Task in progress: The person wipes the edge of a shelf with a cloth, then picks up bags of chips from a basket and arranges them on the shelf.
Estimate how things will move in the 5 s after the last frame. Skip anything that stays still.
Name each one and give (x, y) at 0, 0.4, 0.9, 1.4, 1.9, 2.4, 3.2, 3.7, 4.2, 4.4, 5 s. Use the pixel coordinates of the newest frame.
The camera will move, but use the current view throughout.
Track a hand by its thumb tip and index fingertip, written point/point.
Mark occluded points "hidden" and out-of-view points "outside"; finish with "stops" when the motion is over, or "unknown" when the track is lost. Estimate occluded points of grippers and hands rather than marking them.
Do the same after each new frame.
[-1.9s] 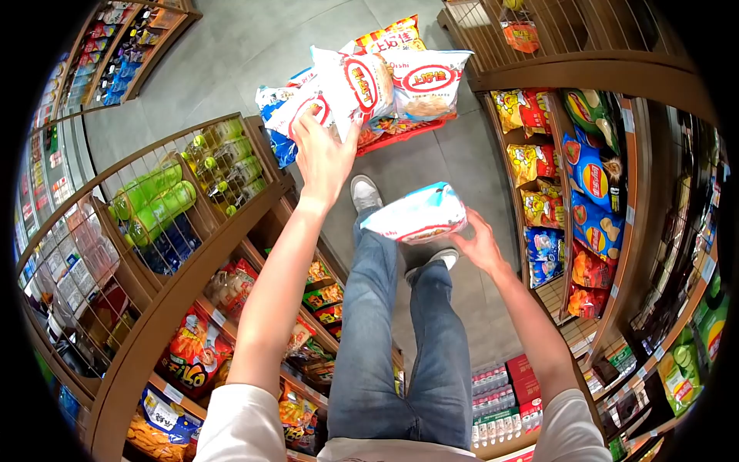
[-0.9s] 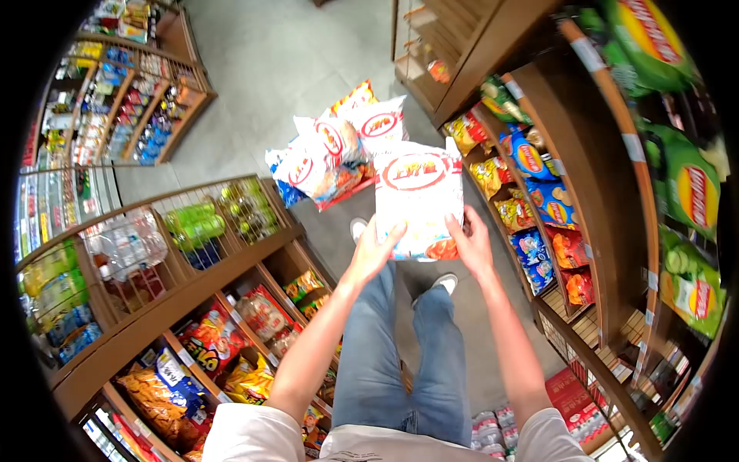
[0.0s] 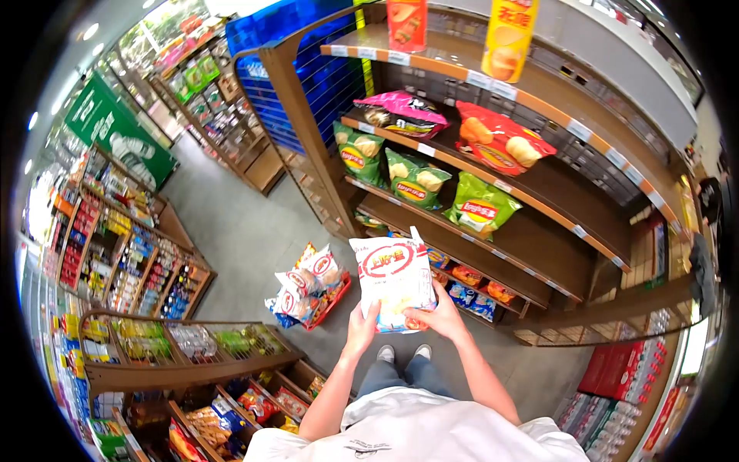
white Oishi shrimp flakes bag: (394, 281) (432, 285) (494, 313) (529, 330) (522, 341) (516, 335) (521, 294) (552, 272) (555, 272) (558, 276) (557, 282)
left hand: (376, 300)/(378, 298) (407, 295)/(409, 295) (474, 334)/(470, 317) (512, 359)/(510, 337) (501, 356)/(506, 338) (491, 340)/(496, 329) (510, 291)/(519, 274) (526, 281)/(531, 272) (533, 282)/(535, 273) (534, 290)/(537, 279) (532, 291)/(539, 273)
right hand: (404, 313)/(422, 278) (428, 320)/(460, 292) (492, 352)/(521, 324) (527, 371)/(547, 337) (515, 369)/(540, 347) (517, 354)/(534, 340) (526, 301)/(542, 293) (541, 292)/(561, 286) (547, 291)/(559, 284) (548, 296)/(560, 293) (532, 308)/(551, 305)

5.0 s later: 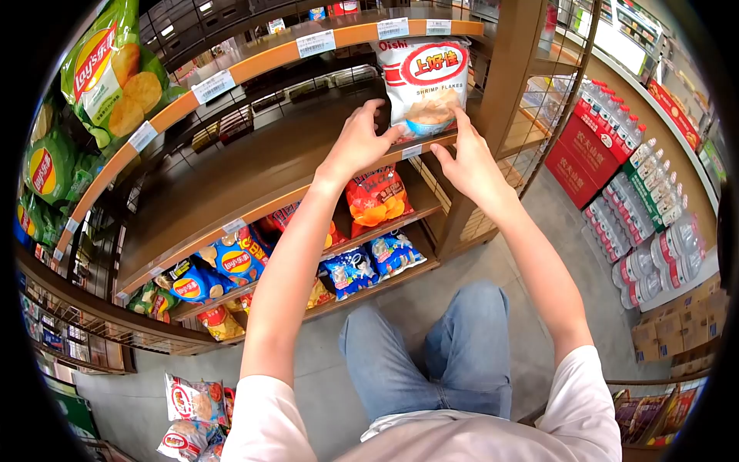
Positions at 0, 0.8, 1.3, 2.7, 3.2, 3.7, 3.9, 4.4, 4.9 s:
white Oishi shrimp flakes bag: (425, 89) (443, 85) (443, 85) (443, 85) (443, 85) (443, 85) (443, 85) (443, 85) hidden
white Oishi shrimp flakes bag: (193, 401) (193, 401) (193, 401) (195, 401) (198, 398) (205, 388) (206, 389) (199, 386) (214, 396)
white Oishi shrimp flakes bag: (185, 440) (185, 440) (185, 440) (185, 440) (185, 440) (185, 440) (185, 440) (185, 440) (208, 439)
left hand: (402, 129)/(383, 103) (184, 323)/(197, 350) (216, 411)/(227, 421) (224, 414)/(215, 424) (227, 413)/(216, 420) (225, 411)/(219, 419) (230, 412)/(219, 420) (226, 406)/(217, 413) (221, 433)/(228, 433)
right hand: (437, 147)/(455, 106) (203, 272)/(228, 280) (197, 399)/(212, 395) (214, 402)/(204, 375) (221, 409)/(209, 381) (226, 399)/(225, 376) (225, 398)/(224, 379) (221, 390)/(215, 374) (230, 394)/(227, 389)

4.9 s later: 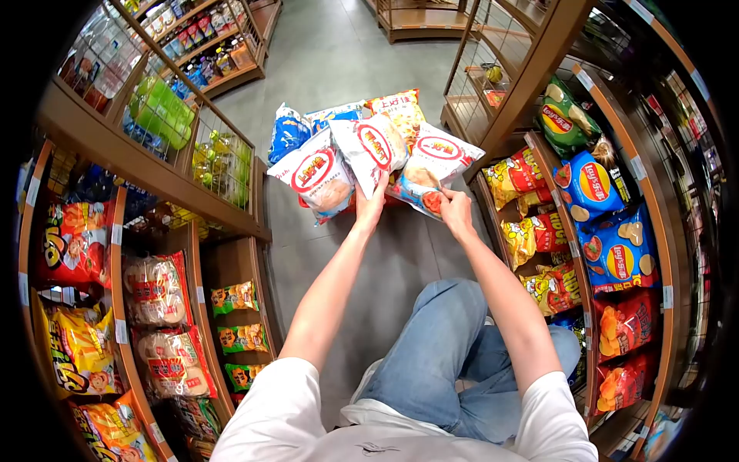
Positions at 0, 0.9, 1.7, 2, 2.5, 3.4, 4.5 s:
white Oishi shrimp flakes bag: (433, 169) (438, 183) (444, 188) (437, 191) (437, 189) (438, 206) (524, 236)
white Oishi shrimp flakes bag: (318, 177) (323, 158) (312, 170) (309, 178) (316, 173) (325, 233) (343, 236)
left hand: (385, 172)/(375, 174) (366, 178)/(344, 161) (366, 178)/(329, 155) (362, 192)/(328, 167) (334, 194)/(306, 175) (333, 248)/(318, 238) (506, 248)/(498, 216)
right hand: (438, 192)/(442, 186) (453, 203)/(456, 197) (461, 208)/(461, 202) (455, 211)/(456, 206) (452, 209)/(456, 203) (458, 223)/(460, 219) (541, 292)/(540, 278)

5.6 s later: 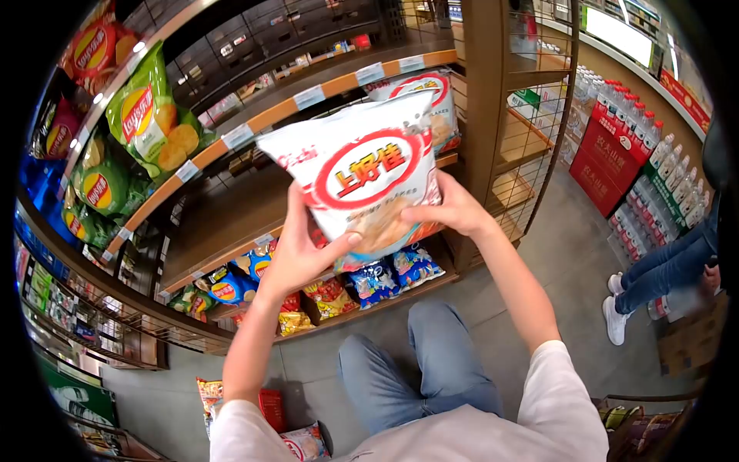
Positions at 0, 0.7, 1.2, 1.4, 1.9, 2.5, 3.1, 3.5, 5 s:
white Oishi shrimp flakes bag: (427, 102) (412, 90) (385, 98) (375, 102) (353, 110) (392, 83) (395, 103) (386, 99) hidden
white Oishi shrimp flakes bag: (367, 179) (419, 176) (420, 146) (419, 140) (407, 146) (418, 149) (437, 211) (464, 242) (396, 118)
left hand: (359, 238)/(322, 174) (398, 157)/(395, 135) (403, 151)/(400, 134) (397, 145)/(388, 126) (393, 132)/(387, 117) (398, 133)/(393, 121) (389, 129)/(382, 126) (384, 117)/(371, 113) (383, 137)/(371, 119)
right hand: (403, 218)/(394, 175) (452, 178)/(441, 162) (452, 151)/(441, 138) (440, 147)/(435, 134) (431, 138)/(432, 134) (446, 139)/(443, 146) (480, 216)/(469, 197) (504, 257)/(497, 235) (418, 104)/(424, 106)

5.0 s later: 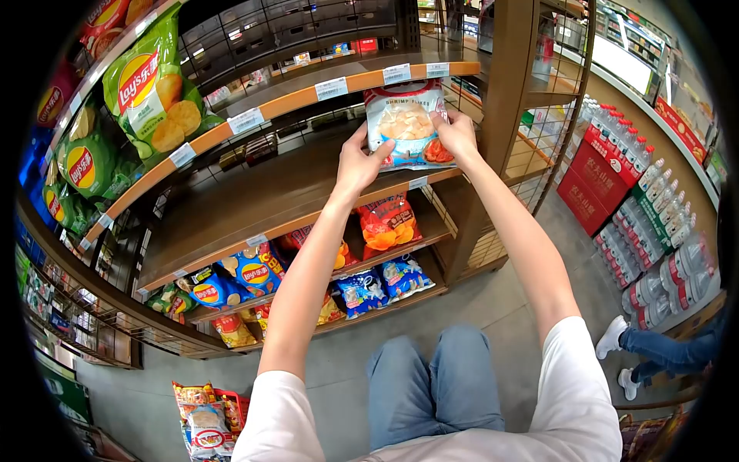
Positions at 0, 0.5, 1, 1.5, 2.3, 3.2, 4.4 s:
white Oishi shrimp flakes bag: (408, 125) (403, 119) (403, 112) (376, 112) stops
white Oishi shrimp flakes bag: hidden hidden hidden hidden (250, 441) (276, 459) (270, 428)
left hand: (395, 142)/(382, 123) (392, 144)/(373, 129) (396, 139)/(377, 124) (371, 189)/(355, 175) (262, 347)/(265, 352) outside (288, 437)/(275, 438)
right hand: (430, 113)/(434, 115) (417, 145)/(435, 136) (413, 142)/(431, 133) (408, 177)/(412, 166) (291, 321)/(288, 320) (298, 451)/(280, 436) (287, 422)/(273, 411)

